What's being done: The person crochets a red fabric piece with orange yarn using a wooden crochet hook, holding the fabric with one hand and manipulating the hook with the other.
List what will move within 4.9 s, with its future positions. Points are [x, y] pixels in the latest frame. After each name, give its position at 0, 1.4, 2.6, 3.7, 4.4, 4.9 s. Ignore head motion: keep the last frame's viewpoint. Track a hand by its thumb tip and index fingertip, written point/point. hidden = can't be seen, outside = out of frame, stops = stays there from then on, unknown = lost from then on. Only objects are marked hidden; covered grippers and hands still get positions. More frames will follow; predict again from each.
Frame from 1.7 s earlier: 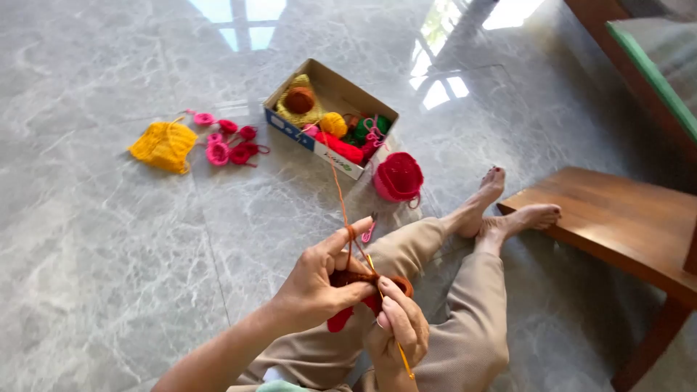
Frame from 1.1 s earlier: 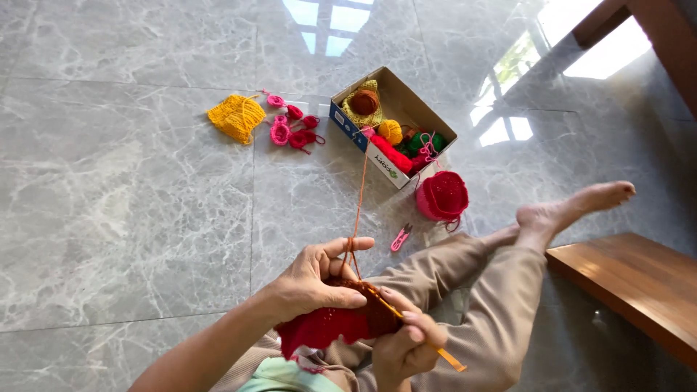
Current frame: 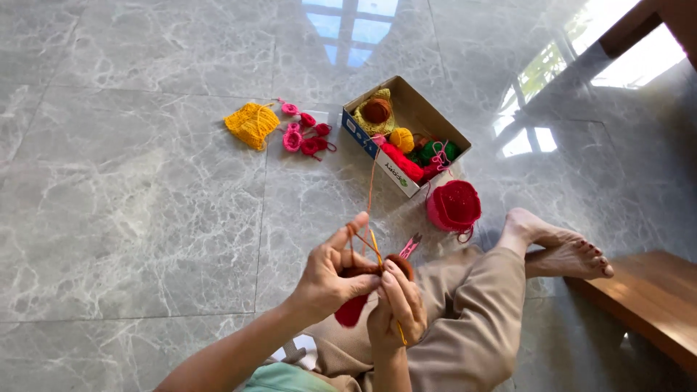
red and rust-orange crochet piece: [359, 296] [353, 318] [357, 318] [358, 319] [352, 314] [356, 322]
golden-orange crochet hook: [388, 287] [398, 294] [415, 289] [421, 294] [428, 320] [418, 296]
left hand: [374, 281]/[365, 218] [372, 293]/[371, 226] [379, 296]/[384, 231] [358, 292]/[377, 254] [357, 284]/[379, 262] [373, 301]/[393, 269]
right hand: [385, 283]/[386, 279] [395, 294]/[395, 284] [435, 297]/[417, 287] [440, 298]/[424, 292] [437, 320]/[428, 314] [434, 301]/[419, 294]

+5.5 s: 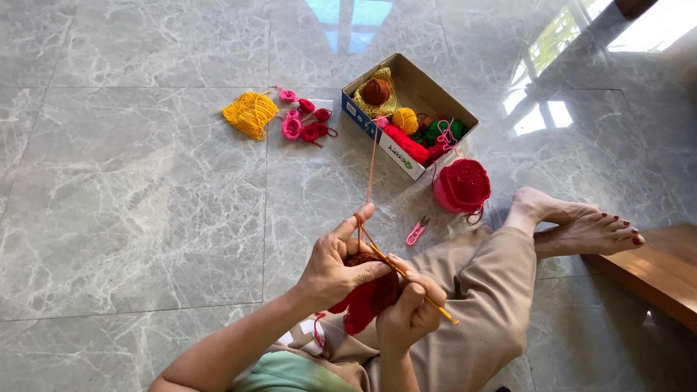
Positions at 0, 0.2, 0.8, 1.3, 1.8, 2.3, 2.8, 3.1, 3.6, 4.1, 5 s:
red and rust-orange crochet piece: [365, 296] [357, 283] [359, 287] [351, 296] [338, 304] [355, 308] [342, 304] [345, 303] [358, 307] [363, 344] [346, 287]
golden-orange crochet hook: [414, 283] [391, 280] [427, 278] [401, 278] [431, 295] [427, 295] [433, 306] [429, 286] [415, 274] [396, 319] [378, 269]
left hand: [383, 271]/[373, 209] [376, 276]/[372, 208] [377, 273]/[382, 215] [371, 279]/[387, 229] [348, 282]/[378, 249] [374, 290]/[390, 229] [356, 278]/[379, 243] [355, 283]/[384, 253] [358, 274]/[365, 273] [280, 332]/[327, 314] [363, 257]/[330, 188]
right hand: [415, 283]/[412, 280] [388, 276]/[390, 273] [446, 286]/[430, 276] [404, 283]/[404, 276] [445, 302]/[433, 289] [435, 304]/[425, 289] [448, 318]/[438, 300] [452, 290]/[434, 282] [429, 274]/[414, 271] [419, 304]/[401, 310] [370, 266]/[370, 254]

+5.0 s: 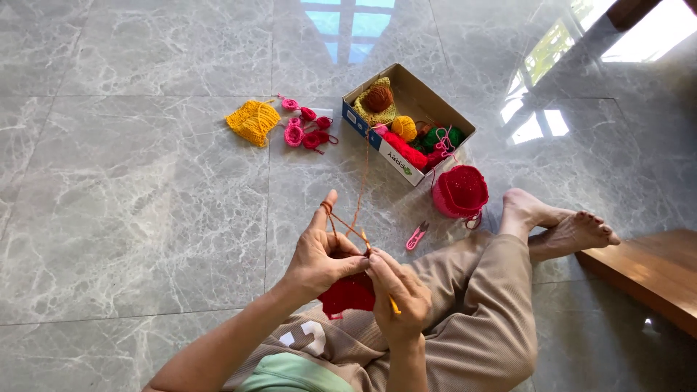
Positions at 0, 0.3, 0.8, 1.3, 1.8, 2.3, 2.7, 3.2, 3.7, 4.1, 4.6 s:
red and rust-orange crochet piece: [348, 292] [352, 297] [360, 302] [358, 299] [359, 294] [346, 300] [347, 292] [348, 296] [336, 289] [354, 302] [334, 301]
golden-orange crochet hook: [380, 273] [407, 275] [421, 283] [422, 287] [413, 294] [389, 285] [425, 292] [380, 279] [426, 300] [390, 277] [418, 303]
left hand: [364, 262]/[332, 194] [361, 279]/[365, 211] [350, 281]/[361, 206] [351, 280]/[357, 212] [353, 273]/[358, 212] [357, 276]/[362, 212] [352, 269]/[359, 205] [368, 274]/[360, 203] [348, 270]/[360, 217] [371, 277]/[362, 209] [347, 273]/[365, 218]
right hand: [372, 271]/[372, 259] [416, 277]/[409, 273] [434, 282]/[423, 277] [432, 289]/[420, 282] [404, 288]/[402, 283] [388, 289]/[387, 282] [435, 290]/[429, 287] [374, 275]/[376, 271] [436, 301]/[427, 297] [378, 271]/[379, 263] [418, 310]/[416, 297]

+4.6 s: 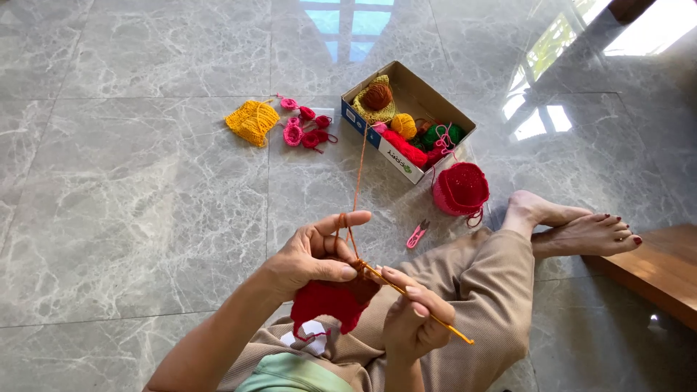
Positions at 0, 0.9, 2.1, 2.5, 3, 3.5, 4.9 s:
red and rust-orange crochet piece: [333, 301] [362, 291] [343, 283] [347, 291] [353, 294] [344, 298] [355, 301]
golden-orange crochet hook: [417, 303] [407, 278] [375, 279] [420, 304] [393, 278] [385, 275] [395, 282]
left hand: [346, 273]/[364, 217] [360, 280]/[365, 215] [357, 265]/[358, 206] [350, 269]/[359, 241] [367, 281]/[376, 220] [360, 272]/[370, 217] [373, 279]/[343, 192]
right hand: [418, 310]/[415, 297] [415, 286]/[411, 277] [365, 272]/[366, 270] [432, 311]/[424, 303] [386, 274]/[386, 267] [386, 280]/[386, 277] [389, 279]/[389, 269]

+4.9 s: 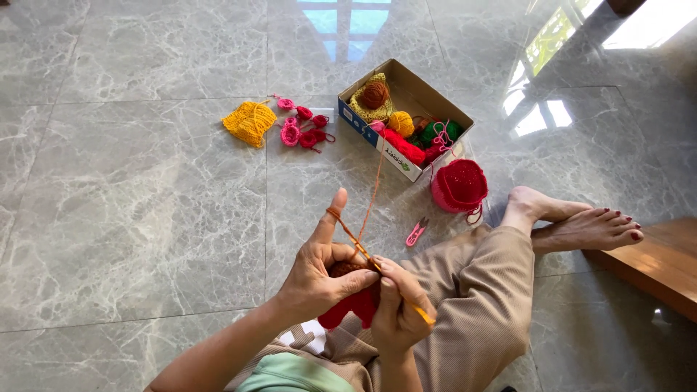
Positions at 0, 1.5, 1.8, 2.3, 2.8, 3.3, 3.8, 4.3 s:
red and rust-orange crochet piece: [353, 302] [375, 318] [371, 311] [351, 299] [348, 303] [339, 308] [357, 294] [362, 308]
golden-orange crochet hook: [393, 282] [418, 296] [414, 291] [385, 287] [420, 304] [419, 287] [402, 283] [421, 281]
left hand: [370, 279]/[339, 193] [352, 234]/[357, 217] [318, 246]/[369, 210] [371, 282]/[345, 196] [359, 284]/[363, 207] [352, 287]/[373, 232] [362, 279]/[370, 229] [354, 286]/[370, 253]
right hand: [387, 279]/[386, 269] [438, 303]/[421, 291] [429, 297]/[416, 287] [375, 282]/[378, 280] [422, 311]/[421, 297] [441, 294]/[422, 284] [406, 297]/[408, 287] [436, 280]/[418, 275]

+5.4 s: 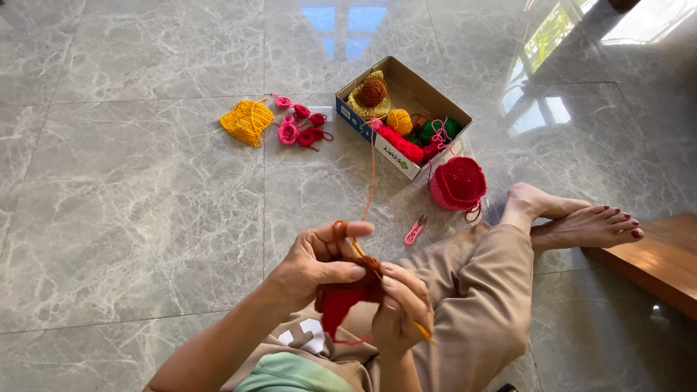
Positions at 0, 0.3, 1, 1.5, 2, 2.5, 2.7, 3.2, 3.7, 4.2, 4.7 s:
red and rust-orange crochet piece: [346, 295] [353, 302] [343, 298] [342, 294] [345, 302] [332, 304] [325, 307] [354, 299] [345, 308] [353, 303] [360, 297]
golden-orange crochet hook: [393, 290] [422, 305] [372, 281] [423, 292] [382, 283] [424, 309] [428, 301] [413, 278] [423, 275] [406, 271] [412, 276]
left hand: [355, 273]/[367, 230] [351, 276]/[345, 262] [361, 278]/[347, 205] [347, 269]/[355, 214] [364, 280]/[364, 213] [341, 280]/[369, 227] [335, 287]/[374, 244] [369, 285]/[372, 220] [357, 294]/[370, 220] [366, 281]/[361, 205] [361, 283]/[356, 209]
right hand: [388, 291]/[388, 287] [434, 307]/[424, 299] [367, 281]/[368, 278] [437, 301]/[422, 290] [373, 281]/[378, 279] [429, 321]/[424, 302] [446, 309]/[430, 297] [426, 291]/[413, 275] [444, 283]/[427, 271] [427, 278]/[408, 268] [425, 277]/[413, 270]

